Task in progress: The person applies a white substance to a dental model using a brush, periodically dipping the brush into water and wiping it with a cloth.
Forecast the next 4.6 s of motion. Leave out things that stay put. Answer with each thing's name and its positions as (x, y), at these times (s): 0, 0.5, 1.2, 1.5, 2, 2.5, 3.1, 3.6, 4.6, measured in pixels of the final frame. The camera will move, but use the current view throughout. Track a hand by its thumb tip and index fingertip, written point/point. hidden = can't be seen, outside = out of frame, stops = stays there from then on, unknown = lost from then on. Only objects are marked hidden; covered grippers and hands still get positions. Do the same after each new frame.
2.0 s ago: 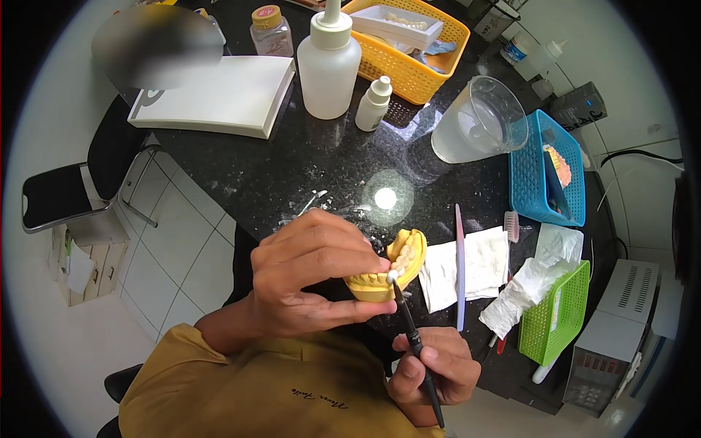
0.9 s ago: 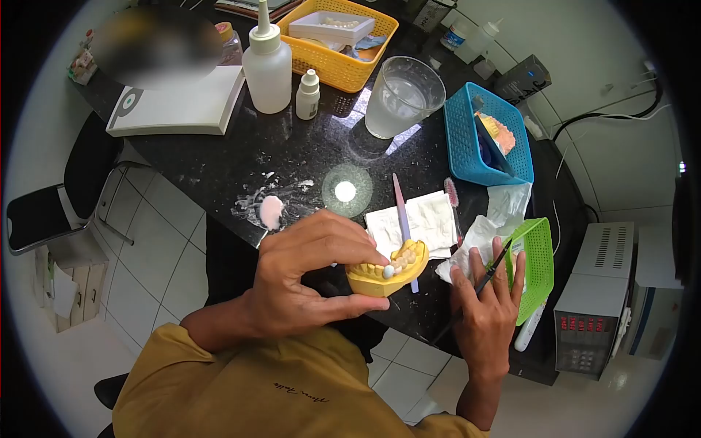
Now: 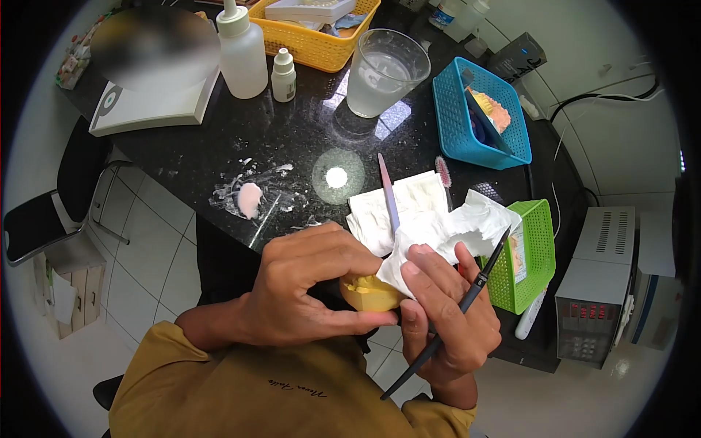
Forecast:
yellow dental model: (370, 292) (379, 290) (372, 283) (332, 266) (243, 194) (272, 215) (300, 214) (305, 208) (307, 211)
thin black brush: (451, 321) (462, 325) (515, 317) (551, 212) (482, 35) (455, 280) (409, 307) (377, 307) (376, 308)
crumpled white tissue: (444, 234) (458, 236) (445, 251) stops
left hand: (383, 313)/(376, 269) (385, 314)/(382, 271) (351, 322)/(362, 271) (315, 308)/(319, 250) (247, 238)/(230, 186) (276, 258)/(261, 202) (302, 251)/(281, 207) (305, 251)/(282, 205) (309, 252)/(286, 206)
right hand: (399, 294)/(408, 262) (424, 285)/(429, 257) (514, 307)/(523, 245) (531, 192)/(544, 167) (437, 35)/(445, 40) (446, 262)/(448, 250) (394, 283)/(399, 268) (350, 283)/(362, 270) (352, 293)/(365, 280)

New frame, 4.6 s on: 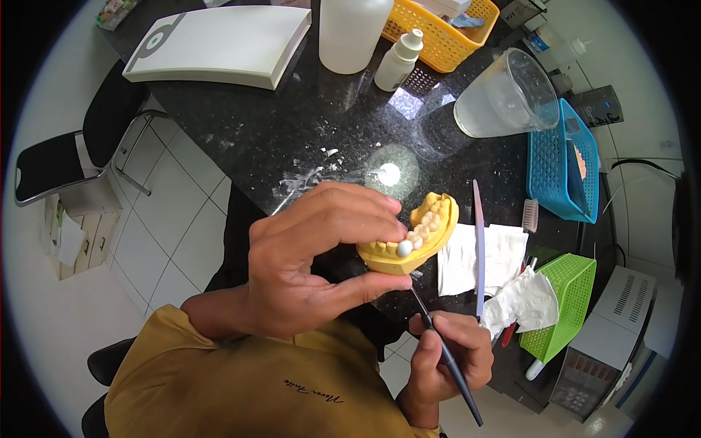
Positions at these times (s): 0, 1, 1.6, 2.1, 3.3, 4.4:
yellow dental model: (411, 241) (419, 249) (419, 251) (421, 252) (413, 238) (424, 256)
thin black brush: (444, 348) (423, 343) (426, 343) (425, 343) (426, 348) (433, 350)
left hand: (397, 284)/(392, 232) (395, 285)/(398, 251) (395, 289)/(398, 252) (398, 292)/(397, 252) (386, 266)/(398, 253) (401, 291)/(405, 255)
right hand: (421, 328)/(439, 318) (395, 346)/(432, 339) (397, 348)/(432, 340) (394, 349)/(431, 340) (403, 350)/(430, 345) (410, 356)/(442, 350)

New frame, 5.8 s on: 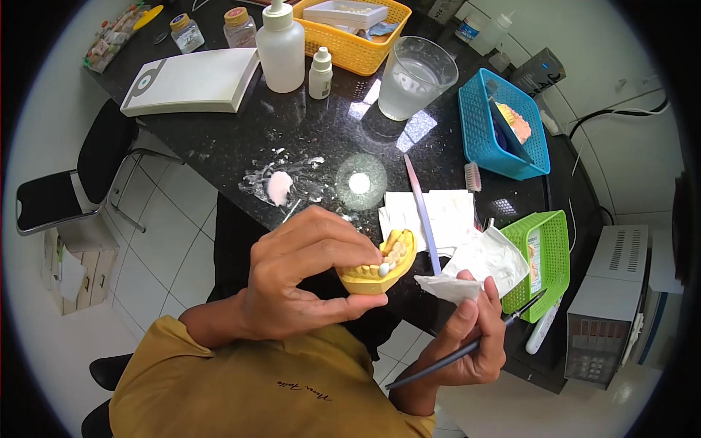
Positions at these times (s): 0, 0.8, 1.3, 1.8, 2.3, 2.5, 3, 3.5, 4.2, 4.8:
yellow dental model: (380, 266) (374, 275) (393, 265) (364, 242) (318, 201) (317, 205) (325, 220) (313, 195) (316, 199) (317, 200)
thin black brush: (469, 346) (436, 323) (523, 307) (546, 269) (477, 41) (577, 173) (501, 305) (405, 293) (404, 293) (394, 296)
crumpled white tissue: (478, 268) (432, 271) (486, 269) (484, 262) stops
left hand: (374, 294)/(372, 256) (378, 295)/(381, 261) (380, 290)/(379, 257) (351, 276)/(348, 228) (316, 232)/(310, 181) (312, 238)/(308, 188) (313, 248)/(310, 203) (301, 222)/(297, 181) (308, 229)/(302, 185) (309, 227)/(303, 186)
right hand: (464, 297)/(465, 286) (389, 289)/(394, 262) (528, 246)/(529, 233) (563, 242)/(570, 205) (446, 41)/(455, 48) (531, 139)/(525, 134) (485, 285)/(484, 268) (384, 273)/(399, 271) (380, 275)/(395, 274) (376, 284)/(390, 276)

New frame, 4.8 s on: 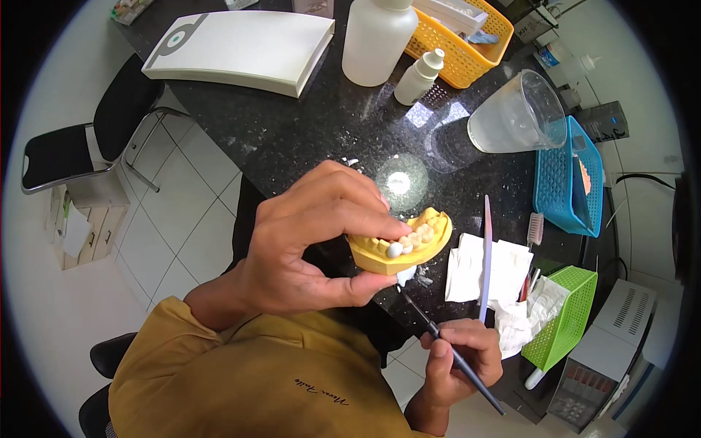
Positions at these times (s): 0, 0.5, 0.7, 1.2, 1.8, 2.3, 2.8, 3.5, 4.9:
thin black brush: (449, 348) (435, 345) (434, 341) (429, 341) (431, 341) (431, 341) (437, 343) (429, 342) (434, 340)
left hand: (384, 272)/(389, 228) (388, 273)/(402, 238) (389, 273)/(405, 240) (391, 274)/(404, 239) (392, 275)/(404, 239) (392, 278)/(403, 239) stops
right hand: (433, 333)/(448, 327) (410, 351)/(442, 346) (409, 347)/(440, 342) (405, 344)/(436, 339) (407, 344)/(434, 339) (407, 345)/(437, 338) (402, 350)/(430, 350) (403, 348)/(435, 343) (418, 352)/(441, 343)

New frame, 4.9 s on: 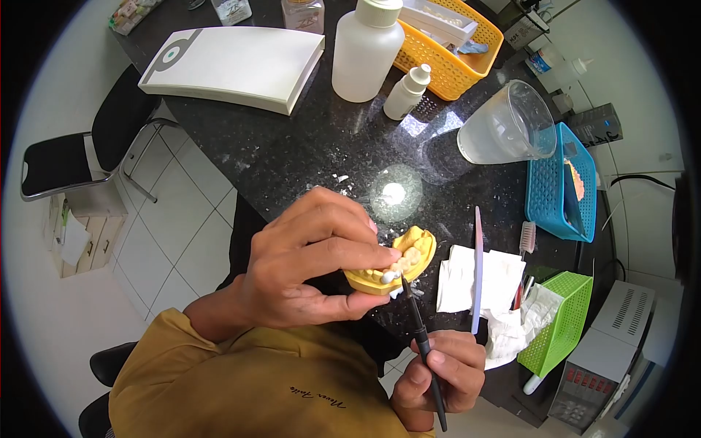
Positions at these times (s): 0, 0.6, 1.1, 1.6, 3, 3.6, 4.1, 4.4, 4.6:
yellow dental model: (395, 266) (395, 266) (394, 267) hidden (453, 353) (446, 362) (455, 351) (432, 326) (407, 268)
thin black brush: (424, 350) (423, 350) (422, 351) (422, 352) (525, 377) (509, 395) (551, 382) (558, 415) (457, 378)
crumpled white tissue: (518, 323) (518, 323) (518, 323) (518, 323) (518, 330) (484, 340) (510, 341) (514, 322) (514, 322)
right hand: (408, 362)/(430, 353) (407, 362)/(429, 352) (398, 359)/(427, 354) (407, 365)/(430, 357) (499, 346)/(512, 350) (457, 369)/(478, 365) (556, 343)/(568, 331) outside/(577, 393) (451, 360)/(460, 345)

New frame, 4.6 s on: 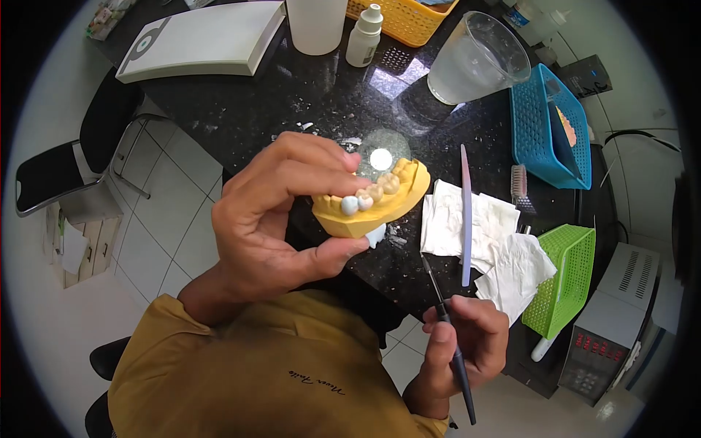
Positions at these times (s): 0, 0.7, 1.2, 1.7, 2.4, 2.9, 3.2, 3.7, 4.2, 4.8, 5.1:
yellow dental model: (372, 203) (377, 205) (377, 206) (379, 204) (386, 211) stops
thin black brush: (451, 337) (436, 315) (433, 314) (431, 319) (417, 308) stops
left hand: (366, 246)/(358, 183) (362, 243)/(360, 186) (363, 241)/(362, 185) (364, 238)/(363, 189) (368, 240)/(375, 199) unknown
right hand: (442, 316)/(452, 299) (407, 293)/(424, 283) (407, 292)/(424, 282) (403, 303)/(418, 291) (390, 319)/(423, 307) stops

